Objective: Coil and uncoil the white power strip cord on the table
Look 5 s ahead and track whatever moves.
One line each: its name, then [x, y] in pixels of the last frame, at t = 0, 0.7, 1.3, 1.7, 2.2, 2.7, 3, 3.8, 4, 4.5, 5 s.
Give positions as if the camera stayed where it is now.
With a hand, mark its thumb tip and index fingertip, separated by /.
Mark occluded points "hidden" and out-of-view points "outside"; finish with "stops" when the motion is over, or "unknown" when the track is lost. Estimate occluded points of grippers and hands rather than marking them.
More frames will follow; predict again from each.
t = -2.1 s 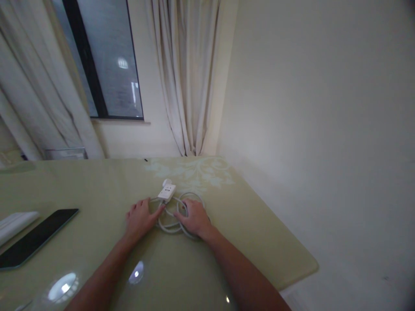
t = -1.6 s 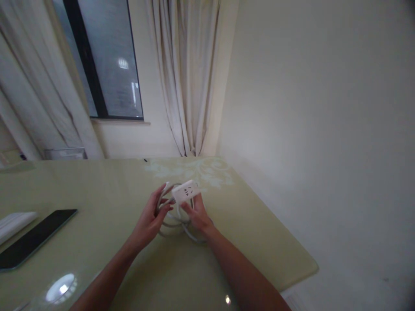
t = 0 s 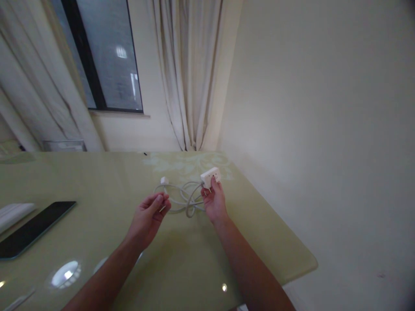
white power strip with cord: [211, 178] [205, 180] [200, 181] [200, 182] [200, 181] [200, 182] [199, 182] [197, 182] [186, 180] [168, 171] [173, 161]
left hand: [164, 196]/[162, 196] [167, 203]/[169, 198] [166, 193]/[162, 194] [163, 192]/[160, 192] [163, 192]/[159, 193] [164, 195]/[159, 196] [163, 194]/[165, 194] [165, 192]/[163, 195] [167, 191]/[169, 189] [163, 190]/[163, 191] [172, 173]/[176, 176]
right hand: [211, 176]/[212, 179] [206, 179]/[208, 180] [202, 180]/[205, 182] [201, 181]/[205, 182] [201, 181]/[204, 182] [200, 182]/[203, 182] [199, 182]/[203, 182] [197, 183]/[202, 182] [184, 178]/[193, 177] [165, 171]/[174, 167] [178, 156]/[180, 158]

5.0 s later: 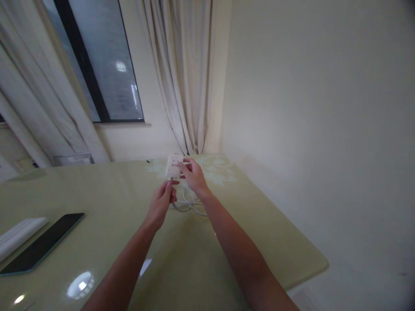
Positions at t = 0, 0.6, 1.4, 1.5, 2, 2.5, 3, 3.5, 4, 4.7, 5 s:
white power strip with cord: [174, 167] [152, 144] [167, 155] [167, 152] [171, 143] [171, 146] [135, 144] [150, 124] [161, 129] [186, 163] [189, 170]
left hand: [173, 179]/[178, 182] [152, 159]/[157, 159] [176, 167]/[175, 170] [166, 165]/[170, 164] [168, 156]/[167, 164] [159, 155]/[162, 156] [160, 153]/[150, 142] [167, 159]/[163, 143] [178, 166]/[180, 159] [175, 171]/[179, 151] [175, 175]/[184, 155]
right hand: [178, 161]/[180, 163] [179, 178]/[180, 174] [181, 155]/[184, 145] [175, 159]/[182, 146] [186, 155]/[192, 149] [185, 159]/[191, 151] [205, 148]/[211, 144] [185, 158]/[203, 139] [197, 145]/[203, 137] [214, 142]/[213, 132] [191, 149]/[198, 140]

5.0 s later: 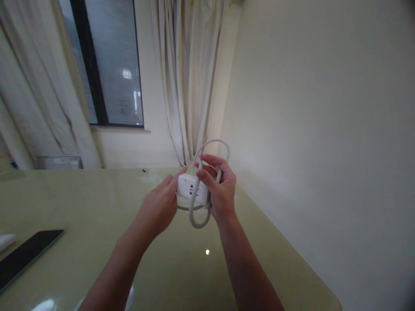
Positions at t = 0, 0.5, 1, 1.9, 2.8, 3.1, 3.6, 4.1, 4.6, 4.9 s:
white power strip with cord: [192, 188] [189, 193] [179, 174] [189, 168] [170, 159] [167, 175] [196, 193] [172, 208] [177, 198] [168, 209]
left hand: [175, 192]/[186, 170] [194, 191]/[193, 185] [164, 171]/[169, 175] [170, 176]/[163, 167] [154, 166]/[157, 167] [173, 178]/[170, 173] [180, 184]/[179, 184] [160, 178]/[156, 176] [143, 182]/[144, 182] [139, 179]/[145, 178]
right hand: [199, 169]/[205, 158] [190, 172]/[191, 167] [209, 167]/[205, 155] [197, 167]/[200, 163] [202, 169]/[201, 154] [188, 174]/[192, 153] [190, 173]/[189, 158] [225, 160]/[223, 155] [214, 169]/[210, 173] [230, 167]/[222, 163]

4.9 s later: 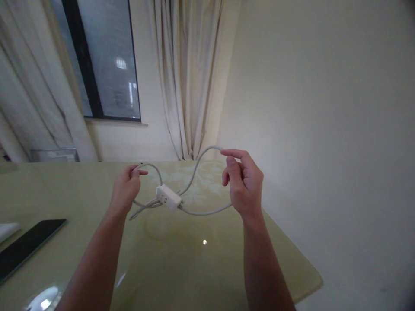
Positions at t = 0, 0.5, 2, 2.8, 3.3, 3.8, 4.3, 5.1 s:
white power strip with cord: [169, 198] [188, 228] [201, 205] [204, 205] stops
left hand: [139, 170]/[145, 170] [131, 171]/[132, 164] [141, 204]/[144, 205] [173, 227]/[170, 203] [142, 207]/[159, 204] [128, 205]/[134, 206] [150, 205]/[154, 213] [193, 244]/[184, 239]
right hand: [229, 157]/[221, 153] [247, 185]/[243, 170] [188, 214]/[178, 211] [177, 217]/[169, 202] [167, 223]/[169, 216] [209, 193]/[204, 198] [213, 191]/[209, 191] [181, 214]/[173, 203]

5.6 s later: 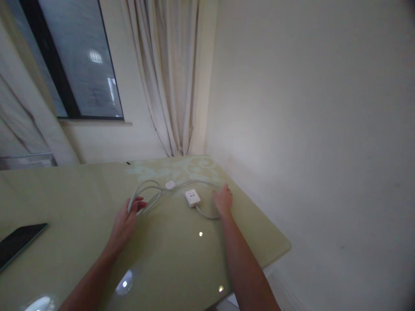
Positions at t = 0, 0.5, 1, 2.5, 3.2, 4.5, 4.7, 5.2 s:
white power strip with cord: [193, 198] [186, 201] [182, 196] [137, 189] [175, 212] [143, 193] [156, 200] [172, 205]
right hand: [215, 190]/[221, 182] [194, 193]/[197, 188] [182, 201]/[184, 192] [201, 185]/[199, 183] [184, 200]/[176, 187] [199, 194]/[191, 184] [196, 196]/[186, 184] [189, 200]/[180, 186]

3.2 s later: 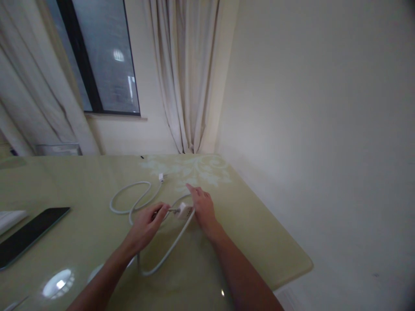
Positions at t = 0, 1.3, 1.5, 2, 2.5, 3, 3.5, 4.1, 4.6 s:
white power strip with cord: [184, 210] [154, 188] [166, 195] [181, 203] [179, 196] [178, 197] [160, 186] [186, 208] [184, 207]
left hand: [172, 206]/[171, 216] [142, 197]/[147, 188] [153, 198]/[154, 200] [165, 205]/[165, 218] [180, 213]/[183, 220] [184, 220]/[178, 217] [146, 204]/[143, 201] [164, 206]/[168, 207] [159, 199]/[164, 214]
right hand: [193, 198]/[186, 185] [209, 194]/[201, 183] [206, 195]/[196, 183] [199, 199]/[190, 183] [188, 204]/[183, 187] [187, 202]/[181, 187] [179, 197]/[179, 187] [189, 190]/[184, 196] [184, 191]/[186, 206]

